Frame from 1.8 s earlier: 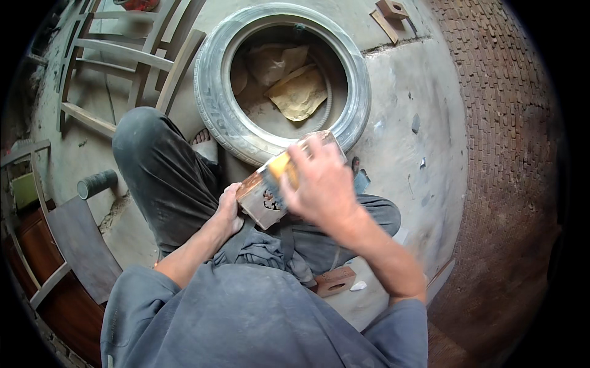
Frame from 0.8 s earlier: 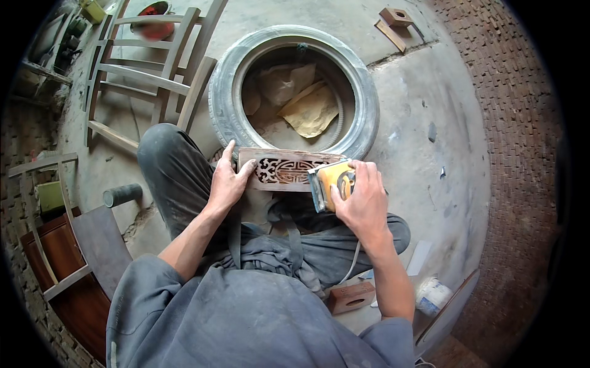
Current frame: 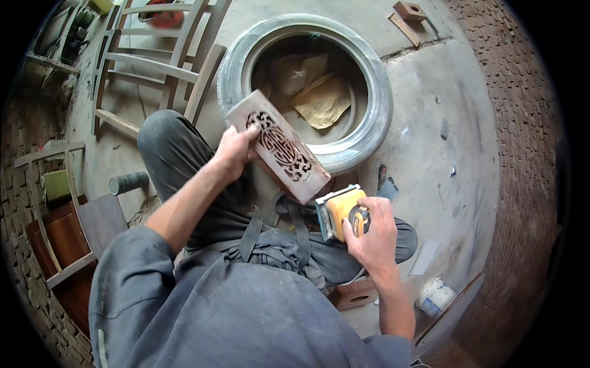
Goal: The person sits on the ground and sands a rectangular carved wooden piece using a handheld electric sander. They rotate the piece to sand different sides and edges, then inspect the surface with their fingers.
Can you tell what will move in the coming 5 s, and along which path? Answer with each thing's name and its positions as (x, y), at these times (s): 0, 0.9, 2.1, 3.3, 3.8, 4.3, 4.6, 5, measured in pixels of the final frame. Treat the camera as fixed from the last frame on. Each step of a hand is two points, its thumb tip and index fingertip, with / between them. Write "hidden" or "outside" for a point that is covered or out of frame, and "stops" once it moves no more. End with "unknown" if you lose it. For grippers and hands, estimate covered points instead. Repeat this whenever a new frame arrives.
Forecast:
carved wooden tissue box: (278, 147) (266, 149) stops
yellow electric palm sander: (344, 213) (305, 196) (306, 187) (302, 181) (300, 181) (292, 152) (294, 166) (294, 170)
left hand: (258, 126)/(261, 125) (259, 114)/(258, 117) stops
right hand: (349, 220)/(362, 201) (310, 213)/(316, 191) (313, 202)/(318, 181) (309, 193)/(315, 173) (308, 191)/(314, 171) (302, 162)/(307, 141) (304, 171)/(309, 151) (304, 178)/(309, 159)

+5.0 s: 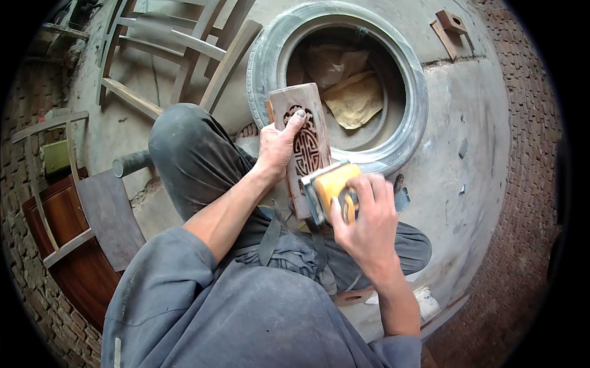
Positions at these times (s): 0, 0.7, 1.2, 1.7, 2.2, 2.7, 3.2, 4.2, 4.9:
yellow electric palm sander: (333, 191) (336, 215) (337, 211) (335, 190) (333, 168) (336, 202) (331, 192) (334, 219) (323, 215)
right hand: (341, 201)/(352, 185) (342, 227)/(353, 211) (342, 224)/(354, 209) (340, 206)/(352, 188) (340, 176)/(351, 158) (340, 221)/(351, 204) (337, 206)/(348, 193) (336, 237)/(348, 222) (320, 235)/(328, 222)

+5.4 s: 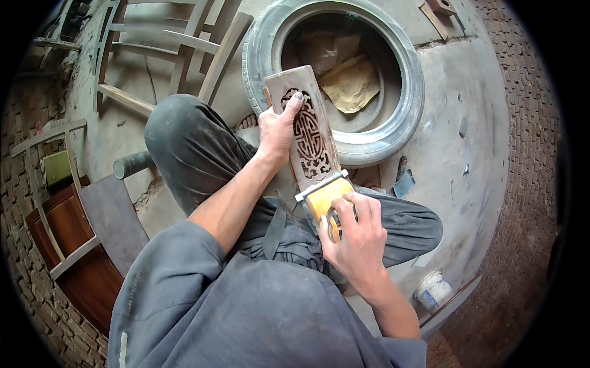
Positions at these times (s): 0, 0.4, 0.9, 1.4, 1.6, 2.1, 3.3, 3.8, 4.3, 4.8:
yellow electric palm sander: (328, 202) (337, 197) (348, 206) (349, 202) (346, 183) (341, 150) (335, 143) (336, 157) (336, 151) (342, 195)
left hand: (299, 95)/(302, 100) (296, 96)/(297, 100) (290, 95)/(289, 100) (294, 96)/(293, 102) (295, 96)/(295, 103) (296, 97)/(297, 101) stops
right hand: (328, 218)/(334, 203) (334, 219)/(343, 203) (349, 224)/(362, 209) (349, 219)/(363, 203) (347, 203)/(359, 186) (347, 159)/(359, 139) (345, 153)/(355, 132) (344, 166)/(354, 146) (345, 161)/(354, 140) (345, 210)/(355, 194)

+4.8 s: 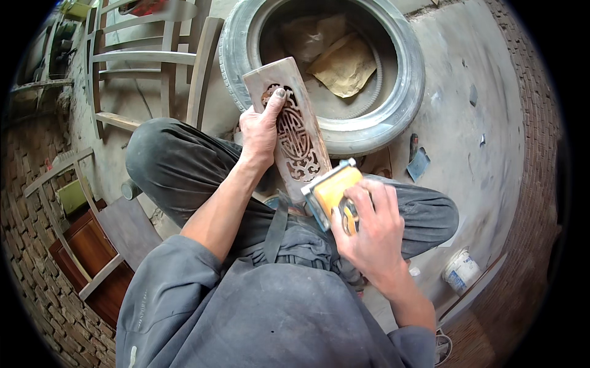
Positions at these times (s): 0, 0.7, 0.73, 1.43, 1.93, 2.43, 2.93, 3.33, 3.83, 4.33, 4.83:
carved wooden tissue box: (290, 132) (287, 129) (287, 130) (282, 124) (264, 122) (294, 153) (325, 164) (327, 173) (336, 171) (337, 174) (339, 176)
yellow electric palm sander: (336, 193) (332, 198) (333, 207) (439, 249) (389, 237) hidden hidden hidden hidden hidden hidden
left hand: (281, 92)/(284, 95) (278, 89)/(281, 91) (278, 89)/(280, 91) (269, 85)/(271, 87) (250, 90)/(257, 89) (256, 115)/(286, 121) (296, 116)/(324, 132) (308, 121)/(329, 136) (315, 128)/(338, 143) (326, 132)/(345, 147) (323, 131)/(345, 147)
right hand: (342, 209)/(349, 191) (337, 216)/(347, 197) (340, 227)/(350, 210) (451, 267)/(463, 266) (398, 238)/(409, 239) (388, 226)/(396, 229) (406, 229)/(414, 224) (441, 218)/(457, 191) (295, 246)/(284, 212) (297, 248)/(284, 217) (298, 255)/(285, 229)

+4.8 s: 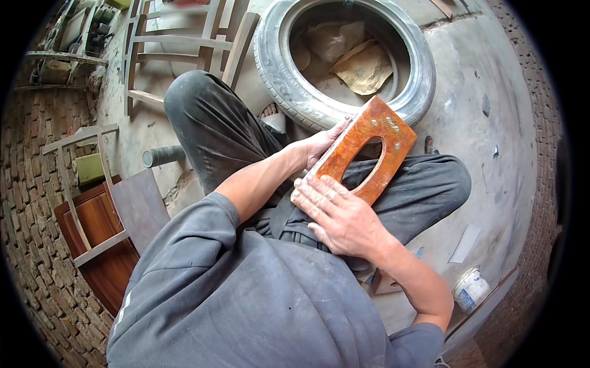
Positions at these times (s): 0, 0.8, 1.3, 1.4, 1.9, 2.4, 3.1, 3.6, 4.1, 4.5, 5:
carved wooden tissue box: (356, 161) (342, 156) (325, 145) (319, 143) (314, 134) (316, 115) (315, 107) (294, 102) (284, 94) (311, 100) (317, 103)
small thin scraping tool: hidden hidden hidden hidden hidden hidden hidden hidden (343, 208) (345, 203) (347, 195)
left hand: (342, 116)/(362, 134) (333, 107)/(352, 126) (321, 99)/(331, 120) (314, 98)/(325, 116) (306, 95)/(313, 111) (308, 76)/(315, 91) (308, 70)/(312, 82) (294, 64)/(293, 78) (296, 59)/(290, 70) (314, 61)/(305, 70) (328, 72)/(321, 59)
right hand: (311, 226)/(299, 194) (354, 182)/(358, 146) (326, 203)/(351, 158) (328, 197)/(347, 157) (334, 155)/(338, 143) (342, 162)/(344, 149) (408, 213)/(408, 210) (360, 213)/(361, 212) (346, 213)/(349, 213) (343, 212)/(343, 215) (377, 206)/(387, 182)

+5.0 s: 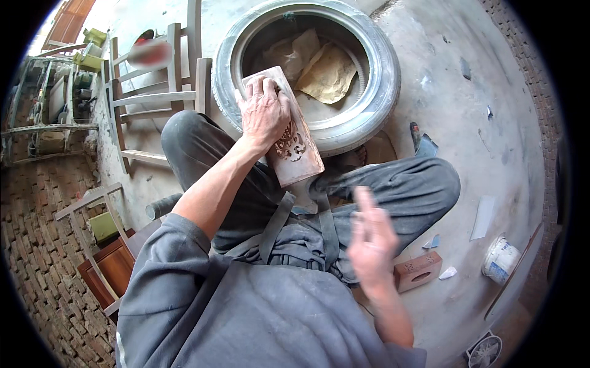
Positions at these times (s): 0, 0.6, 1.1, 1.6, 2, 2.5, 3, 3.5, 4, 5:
small thin scraping tool: (340, 207) (327, 192) (323, 188) stops
left hand: (282, 96)/(273, 85) (294, 102)/(282, 71) (293, 103)/(282, 73) unknown
right hand: (358, 217)/(360, 191) (329, 209)/(319, 182) (326, 205)/(317, 178) (327, 204)/(317, 177) (329, 206)/(317, 179) (328, 204)/(317, 176) stops

